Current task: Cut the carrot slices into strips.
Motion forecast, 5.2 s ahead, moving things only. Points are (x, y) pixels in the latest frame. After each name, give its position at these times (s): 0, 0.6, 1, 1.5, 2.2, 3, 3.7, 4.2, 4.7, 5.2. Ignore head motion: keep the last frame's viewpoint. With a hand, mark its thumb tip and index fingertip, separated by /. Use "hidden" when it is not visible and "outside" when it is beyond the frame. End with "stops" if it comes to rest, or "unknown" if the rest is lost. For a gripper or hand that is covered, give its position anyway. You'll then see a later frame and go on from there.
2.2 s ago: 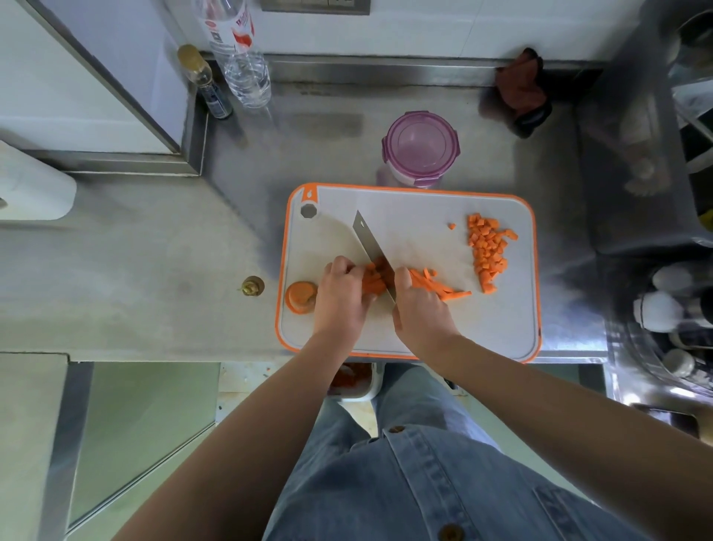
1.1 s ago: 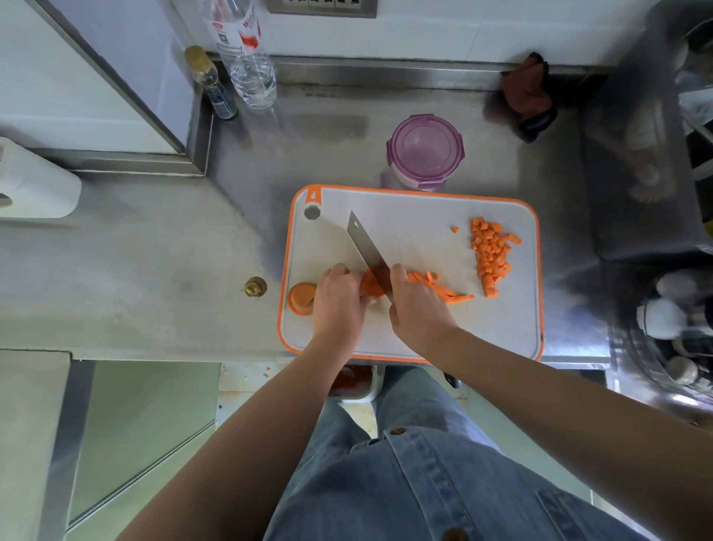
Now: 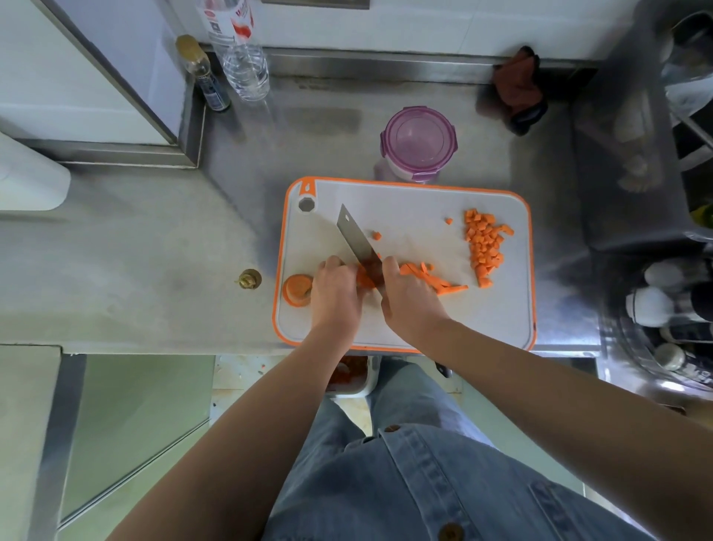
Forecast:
cleaver with black handle: (365, 251) (373, 242) (364, 250) (358, 247) (353, 249) (390, 221) (490, 241) (506, 242) stops
bunch of carrot strips: (364, 277) (365, 277) (361, 278) (360, 275) (356, 275) (370, 268) (375, 262) stops
bunch of carrot strips: (432, 280) (432, 280) (432, 280) (432, 280) (432, 280) (434, 281) (436, 283) (444, 283) (426, 271) (458, 285)
left hand: (364, 279)/(357, 276) (369, 282)/(357, 263) (363, 280)/(354, 272) (355, 279)/(351, 272) (348, 275)/(345, 270) (357, 277)/(348, 266) (406, 293)/(415, 270) (413, 281)/(414, 264) (424, 276)/(411, 251) (448, 296)/(441, 272)
right hand: (391, 289)/(386, 267) (396, 278)/(396, 265) (390, 288)/(384, 267) (383, 290)/(381, 260) (382, 288)/(378, 258) (401, 257)/(408, 249) (490, 268)/(499, 267) (505, 270)/(513, 268) (511, 264)/(518, 265) (512, 270)/(518, 268)

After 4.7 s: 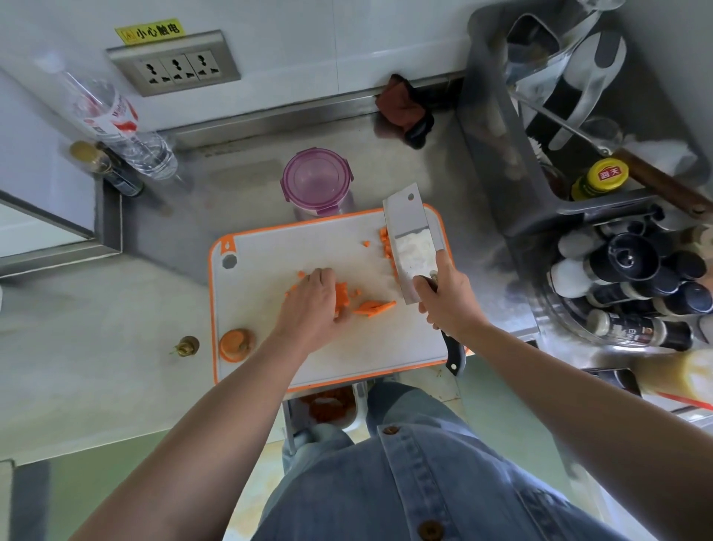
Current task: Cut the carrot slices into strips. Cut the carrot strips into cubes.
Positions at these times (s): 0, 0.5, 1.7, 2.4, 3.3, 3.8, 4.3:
cleaver with black handle: (413, 250) (417, 253) (415, 253) (404, 260) (298, 308) (332, 292) (389, 265)
bunch of carrot strips: (292, 293) (292, 293) (292, 293) (292, 293) (285, 325) hidden hidden
bunch of carrot strips: (343, 299) (379, 304) (338, 277) (325, 311) (223, 332) (247, 328) (323, 292)
left hand: (348, 303)/(332, 282) (377, 316)/(367, 294) (342, 276)/(345, 280) (336, 299)/(338, 328) (230, 323)/(239, 332) (257, 320)/(261, 337) (324, 287)/(317, 290)
right hand: (420, 274)/(427, 273) (424, 278)/(429, 274) (421, 275)/(428, 274) (412, 283)/(416, 277) (317, 327)/(317, 320) (344, 314)/(344, 303) (400, 290)/(400, 279)

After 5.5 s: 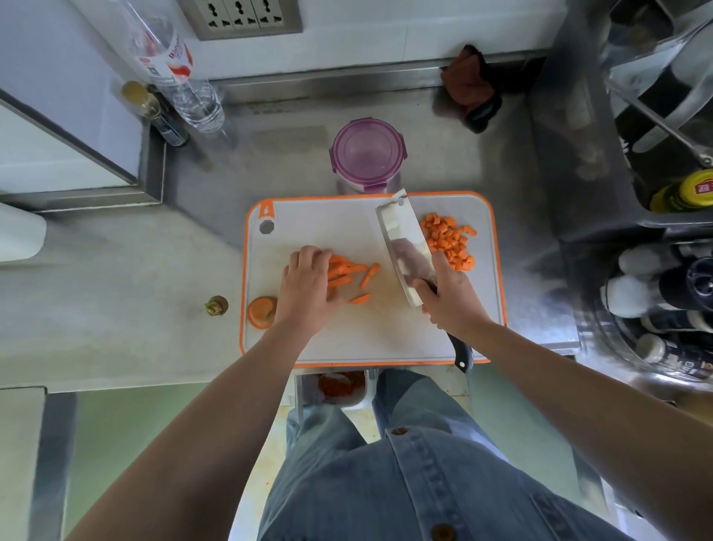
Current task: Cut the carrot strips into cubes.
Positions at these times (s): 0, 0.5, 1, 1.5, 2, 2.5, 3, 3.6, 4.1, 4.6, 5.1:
cleaver with black handle: (409, 253) (408, 247) (408, 244) (401, 243) (394, 249) (392, 265) (398, 286) (392, 261) (380, 262) stops
bunch of carrot strips: (343, 272) (343, 266) (344, 255) (348, 262) (346, 265) (349, 267) (352, 269) (349, 269) (354, 268) (352, 271) (360, 274)
left hand: (342, 286)/(328, 252) (329, 267)/(327, 250) (326, 245)/(331, 236) (333, 263)/(344, 242) (331, 279)/(325, 270) (361, 305)/(346, 288) (359, 296)/(351, 280) (339, 271)/(319, 238) (347, 263)/(333, 238) (347, 295)/(336, 240) (358, 291)/(355, 249)
right hand: (418, 277)/(420, 268) (417, 271)/(420, 260) (417, 268)/(418, 256) (410, 266)/(411, 254) (407, 275)/(409, 263) (406, 294)/(408, 284) (411, 314)/(415, 309) (405, 294)/(408, 276) (391, 304)/(395, 288) (400, 300)/(400, 286) (400, 299)/(400, 286)

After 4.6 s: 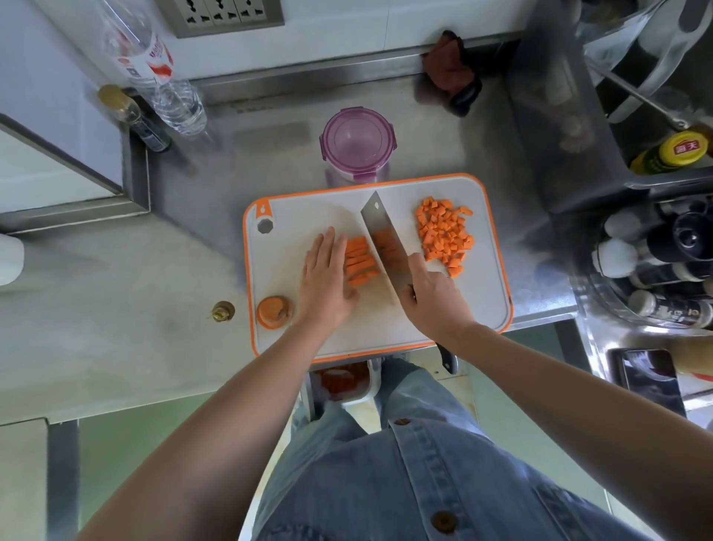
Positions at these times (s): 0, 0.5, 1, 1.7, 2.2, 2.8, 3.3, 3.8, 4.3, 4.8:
cleaver with black handle: (389, 248) (387, 246) (377, 243) (369, 243) (370, 241) (367, 241) (362, 240) (364, 237) (360, 243) (359, 244)
bunch of carrot strips: (358, 261) (365, 264) (364, 270) (362, 271) (363, 270) (363, 273) stops
left hand: (355, 285)/(339, 232) (365, 280)/(358, 240) (365, 284)/(351, 250) (364, 286)/(354, 261) (365, 283)/(355, 254) (365, 284)/(353, 260) (362, 288)/(353, 266) (360, 284)/(351, 254) (361, 286)/(351, 262) (358, 288)/(351, 265)
right hand: (409, 284)/(408, 270) (409, 283)/(407, 271) (399, 278)/(397, 270) (391, 286)/(388, 268) (391, 279)/(393, 267) (385, 280)/(379, 255) (380, 283)/(379, 265) (384, 275)/(380, 255) (382, 283)/(376, 261) (377, 286)/(377, 265)

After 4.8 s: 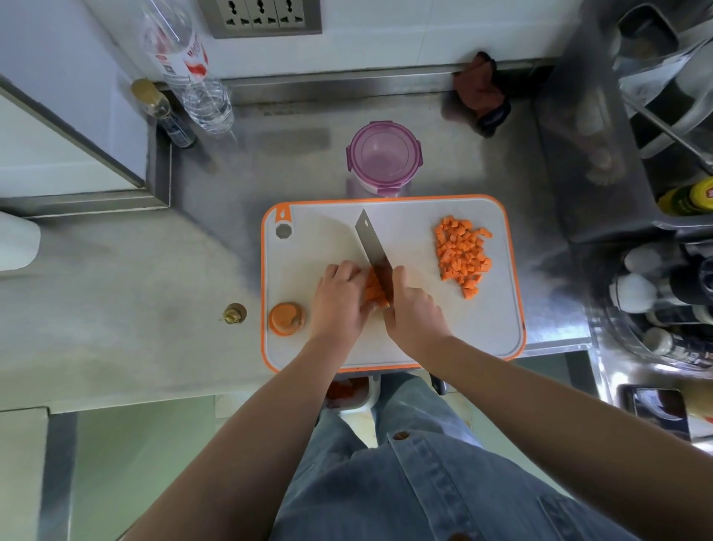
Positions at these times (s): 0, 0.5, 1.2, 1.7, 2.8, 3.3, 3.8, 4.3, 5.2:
cleaver with black handle: (378, 258) (386, 251) (374, 259) (372, 258) (369, 260) (368, 256) (373, 264) (368, 263) (360, 270)
bunch of carrot strips: (373, 289) (376, 286) (373, 291) (371, 289) (370, 292) (368, 289) (368, 294) (369, 296) (393, 268)
left hand: (373, 301)/(367, 278) (371, 301)/(364, 270) (371, 300)/(363, 278) (369, 301)/(363, 278) (366, 302)/(356, 289) (362, 303)/(356, 289) (362, 305)/(353, 287) (365, 303)/(355, 282) (332, 303)/(335, 297)
right hand: (393, 302)/(394, 280) (402, 289)/(402, 276) (390, 303)/(388, 282) (383, 302)/(387, 280) (387, 306)/(385, 281) (383, 301)/(386, 277) (389, 306)/(390, 287) (382, 310)/(385, 278) (379, 304)/(375, 280)

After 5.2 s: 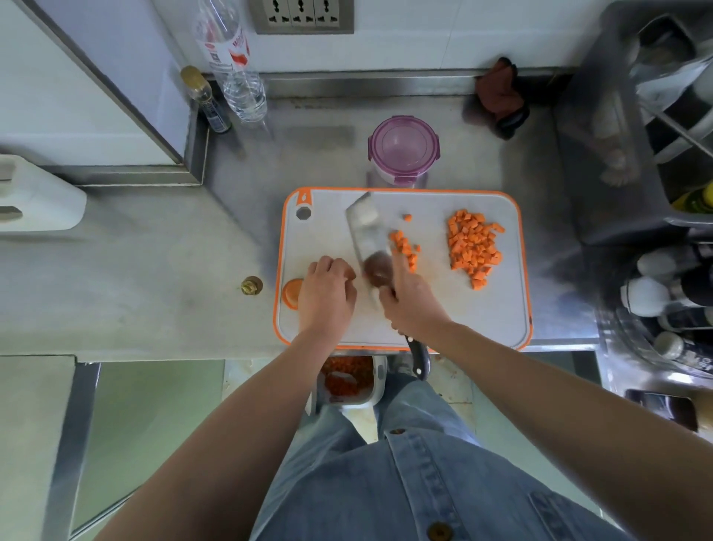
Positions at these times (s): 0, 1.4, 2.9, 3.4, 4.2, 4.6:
cleaver with black handle: (372, 251) (499, 239) (416, 266) (398, 260) (372, 262) (363, 248)
bunch of carrot strips: (404, 251) (461, 260) hidden hidden hidden hidden
left hand: (343, 281)/(347, 277) (440, 271)/(443, 257) (399, 252)/(414, 255) (379, 246)/(395, 250) (349, 249)/(362, 248) (355, 249)/(377, 254)
right hand: (388, 284)/(386, 262) (501, 266)/(504, 251) (435, 254)/(428, 230) (439, 269)/(416, 255) (431, 273)/(430, 258) (398, 286)/(386, 255)

